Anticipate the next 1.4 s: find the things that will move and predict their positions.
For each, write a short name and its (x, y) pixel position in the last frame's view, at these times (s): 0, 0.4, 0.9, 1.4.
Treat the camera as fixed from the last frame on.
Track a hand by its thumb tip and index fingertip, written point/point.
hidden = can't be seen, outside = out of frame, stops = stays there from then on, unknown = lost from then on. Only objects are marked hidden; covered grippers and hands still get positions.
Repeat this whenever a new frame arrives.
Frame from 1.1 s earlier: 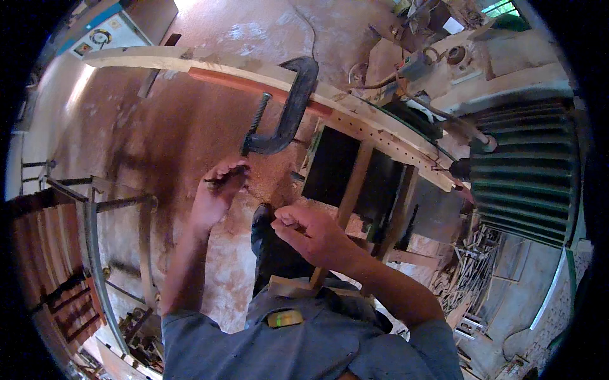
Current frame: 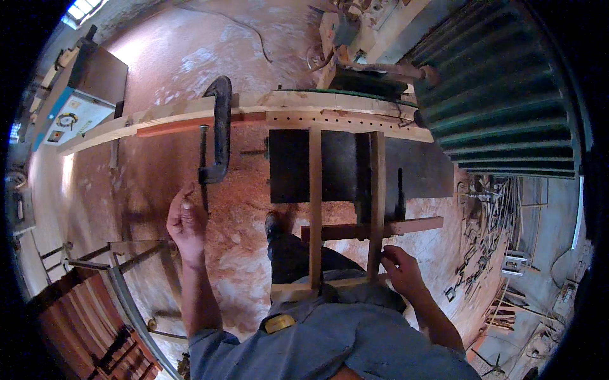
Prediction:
black metal C-clamp: (220, 138) (219, 134) (211, 134) (204, 137)
left hand: (188, 202)/(191, 186) (165, 201)/(177, 180) (202, 201)/(209, 204) (198, 202)/(200, 197)
right hand: (385, 260)/(385, 250) (374, 263)/(377, 251) (362, 266)/(371, 253) (359, 270)/(368, 253)

